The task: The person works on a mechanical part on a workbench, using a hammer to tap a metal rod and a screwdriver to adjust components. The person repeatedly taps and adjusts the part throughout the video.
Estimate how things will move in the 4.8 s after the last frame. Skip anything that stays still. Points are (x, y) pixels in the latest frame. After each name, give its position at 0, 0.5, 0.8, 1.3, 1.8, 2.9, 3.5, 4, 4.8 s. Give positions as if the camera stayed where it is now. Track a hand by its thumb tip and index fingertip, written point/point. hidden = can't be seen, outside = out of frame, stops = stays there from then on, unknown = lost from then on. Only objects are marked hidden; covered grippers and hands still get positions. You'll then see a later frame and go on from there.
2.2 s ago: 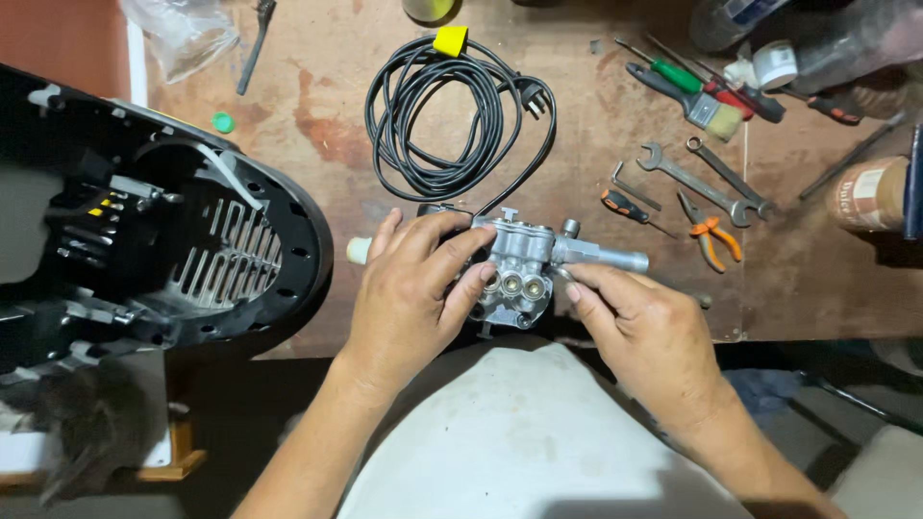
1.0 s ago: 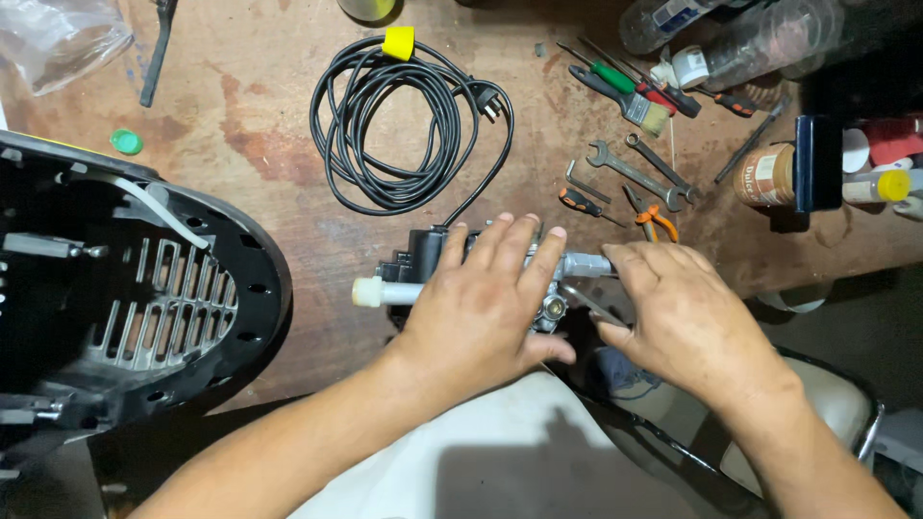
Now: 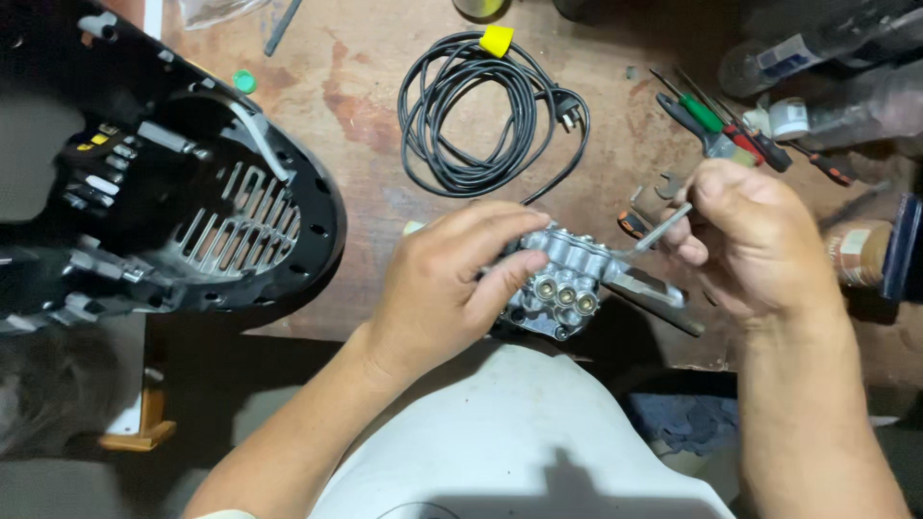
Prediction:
metal pump and black motor assembly: (552, 278) (540, 288) (538, 281) (503, 285) (481, 274) (532, 279) (565, 280) (553, 287) (565, 290)
large L-shaped hex key: (660, 229) (515, 235) (516, 239) (518, 244) (514, 238) (513, 212) (514, 196) (510, 203) (515, 204)
ball-peen hammer: (646, 301) (646, 301) (646, 301) (646, 301) (646, 301) (646, 301) (662, 286) (650, 277) (692, 279)
left hand: (551, 268)/(551, 229) (492, 249)/(507, 246) (484, 263)/(486, 266) (523, 229)/(513, 231) (534, 225)/(529, 212) (519, 285)/(501, 210) (529, 212)/(508, 217) (526, 223)/(495, 239) (531, 217)/(424, 178)
right hand: (690, 186)/(690, 204) (635, 284)/(627, 270) (731, 271)/(726, 260) (545, 254)/(545, 247) (528, 254)/(533, 255) (693, 268)/(698, 238) (657, 292)/(664, 293) (634, 258)/(598, 233) (651, 257)/(596, 199)

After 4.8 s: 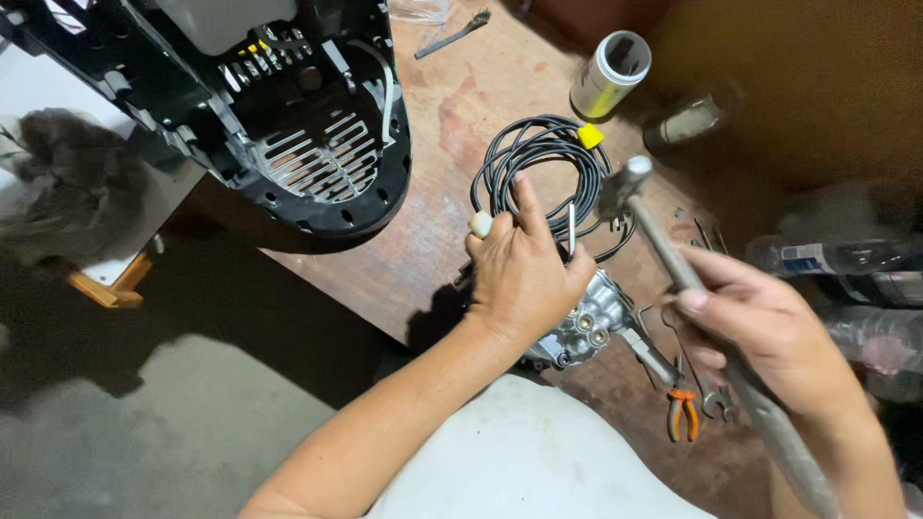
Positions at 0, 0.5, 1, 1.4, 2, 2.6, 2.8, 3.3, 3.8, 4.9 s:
metal pump and black motor assembly: (580, 317) (575, 320) (573, 318) (571, 308) (575, 308) (564, 308) (564, 308) (565, 296) (558, 301) (567, 298)
large L-shaped hex key: (571, 231) (567, 243) (563, 256) (559, 266) (555, 287) (551, 286) (546, 296) (563, 289) (527, 320) (529, 317)
ball-peen hammer: (707, 320) (672, 329) (671, 315) (703, 325) (675, 321) (670, 317) (667, 313) (664, 315) (664, 311) (665, 307)
left hand: (577, 248)/(515, 173) (576, 249)/(514, 177) (570, 248)/(508, 174) (551, 287)/(552, 240) (562, 291)/(521, 274) (551, 284)/(513, 272) (543, 297)/(506, 305) (554, 300)/(537, 293) (516, 325)/(508, 325) (518, 321)/(506, 317)
right hand: (673, 301)/(644, 246) (654, 306)/(617, 258) (648, 298)/(603, 256) (699, 309)/(667, 262) (659, 290)/(641, 271) (657, 289)/(638, 268) (654, 287)/(639, 276) (651, 285)/(635, 258) (649, 285)/(641, 276) (650, 283)/(644, 264)

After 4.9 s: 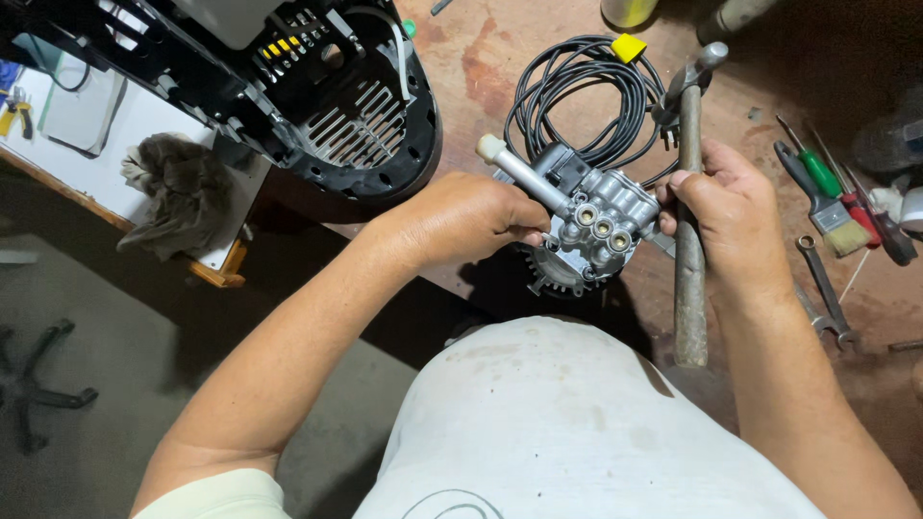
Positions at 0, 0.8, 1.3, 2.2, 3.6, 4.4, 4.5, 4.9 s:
large L-shaped hex key: (545, 238) (547, 242) (543, 244) (522, 222) hidden (581, 267) (580, 275) (613, 316)
ball-peen hammer: (689, 202) (698, 199) (699, 204) (725, 207) (738, 218) (729, 211) (729, 212) (796, 219)
left hand: (533, 243)/(521, 241) (524, 247)/(528, 247) (539, 255)/(517, 265) (539, 251)/(522, 253) (580, 245)/(580, 268) (587, 278)/(573, 290) (597, 275)/(603, 298) (616, 286)/(629, 308)
right hand: (674, 180)/(668, 162) (672, 182)/(661, 151) (670, 178)/(666, 148) (674, 180)/(662, 154) (669, 179)/(661, 159) (670, 175)/(662, 143) (669, 174)/(661, 145) (721, 166)/(716, 162)

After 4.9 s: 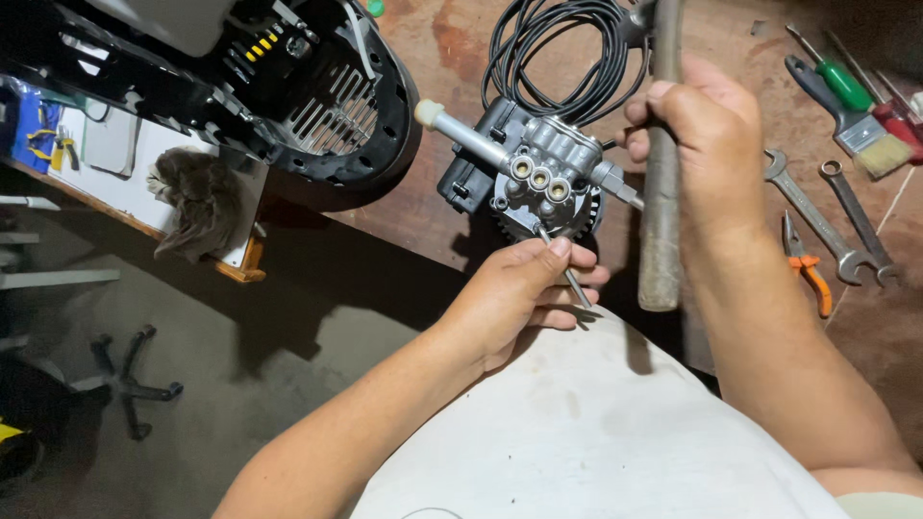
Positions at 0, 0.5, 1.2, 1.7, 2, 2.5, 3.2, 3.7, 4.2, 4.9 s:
metal pump and black motor assembly: (528, 169) (528, 169) (528, 163) (523, 159) (521, 162) (500, 154) (507, 157) (499, 154) (516, 149) (516, 142)
large L-shaped hex key: (568, 274) (565, 269) (601, 239) (601, 236) (567, 239) (490, 233) (521, 220) (496, 205) (510, 195) (509, 174)
ball-peen hammer: (662, 141) (705, 270) (589, 259) stops
left hand: (565, 242)/(588, 264) (536, 256)/(536, 265) (554, 226)/(554, 238) (572, 223)/(556, 229) (509, 205)/(506, 197) (473, 213)/(481, 202) (479, 151)/(476, 139) (473, 155)/(466, 140) (481, 183)/(486, 186) (492, 203)/(476, 185)
right hand: (654, 98)/(650, 94) (692, 272)/(699, 223) (680, 246)/(684, 219) (616, 247)/(605, 221) (586, 264)/(575, 251) (499, 260)/(501, 246) (515, 222)/(523, 233) (492, 195)/(501, 187) (498, 194)/(502, 187) (488, 187)/(506, 167)

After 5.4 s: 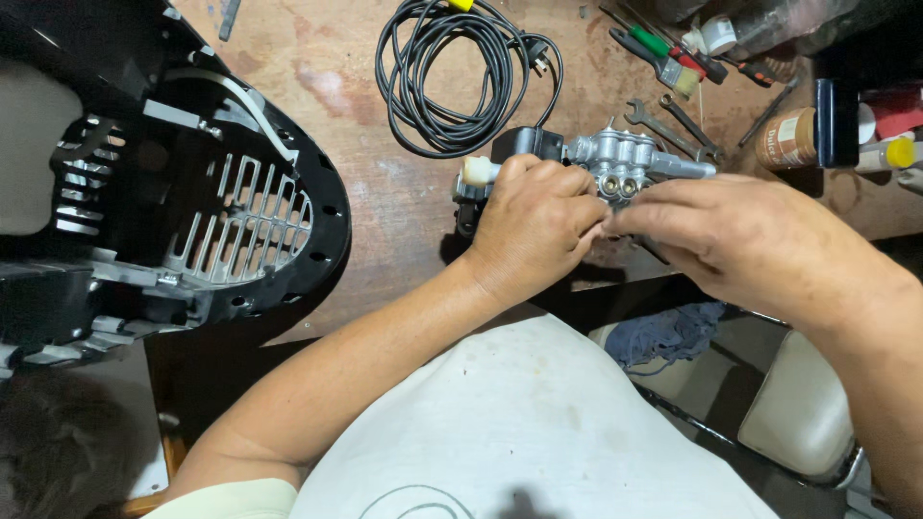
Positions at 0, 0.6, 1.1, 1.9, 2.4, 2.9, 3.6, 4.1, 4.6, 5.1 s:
large L-shaped hex key: (611, 219) (641, 215) (648, 223) (625, 207) (607, 234) (617, 222) (630, 208) (738, 116) (746, 98) (726, 113)
left hand: (612, 230)/(602, 221) (622, 232)/(601, 223) (624, 226)/(597, 224) (623, 217)/(630, 204) (631, 210)/(617, 233) (626, 216)/(606, 216) (590, 224)/(585, 235) (591, 234)/(580, 223) (580, 223)/(574, 233) (581, 231)/(563, 238)
right hand: (664, 237)/(619, 229) (680, 221)/(661, 188) (711, 167)/(679, 126) (697, 159)/(686, 149) (695, 170)/(678, 161) (690, 181)/(676, 168) (623, 229)/(611, 209) (724, 124)/(725, 110) (741, 97)/(737, 88) (725, 110)/(721, 102)

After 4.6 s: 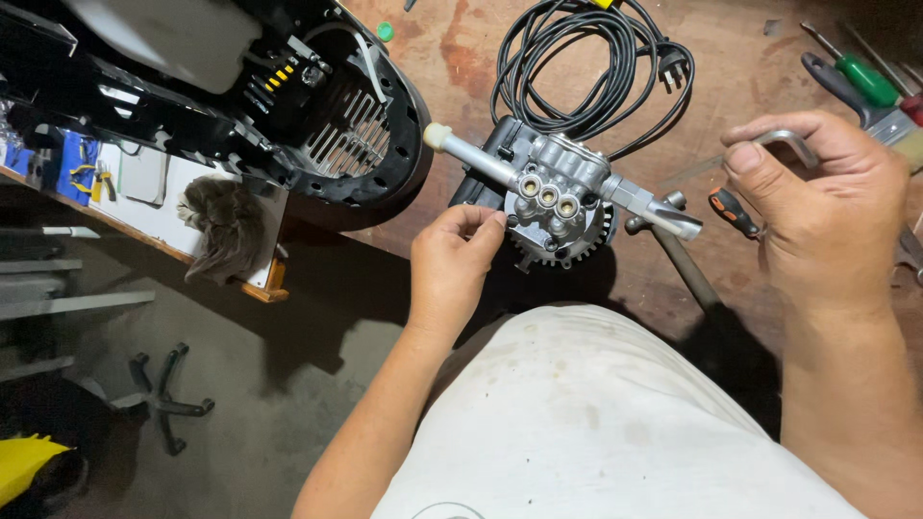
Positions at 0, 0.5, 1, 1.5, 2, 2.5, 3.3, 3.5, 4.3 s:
large L-shaped hex key: (743, 148) (700, 157) (687, 160) (674, 157) (671, 160) (644, 165) (556, 194) (801, 28) outside
left hand: (500, 216)/(502, 227) (511, 229)/(495, 229) (508, 223)/(506, 224) (506, 220)/(508, 221) (497, 214)/(506, 229) (494, 214)/(506, 230) (491, 210)/(524, 208) (436, 201)/(460, 194) (420, 199)/(440, 198)
right hand: (728, 144)/(738, 134) (694, 152)/(701, 143) (678, 159)/(685, 146) (670, 156)/(677, 145) (664, 158)/(673, 146) (644, 158)/(643, 152) (550, 178)/(544, 163) (750, 42)/(756, 26) outside

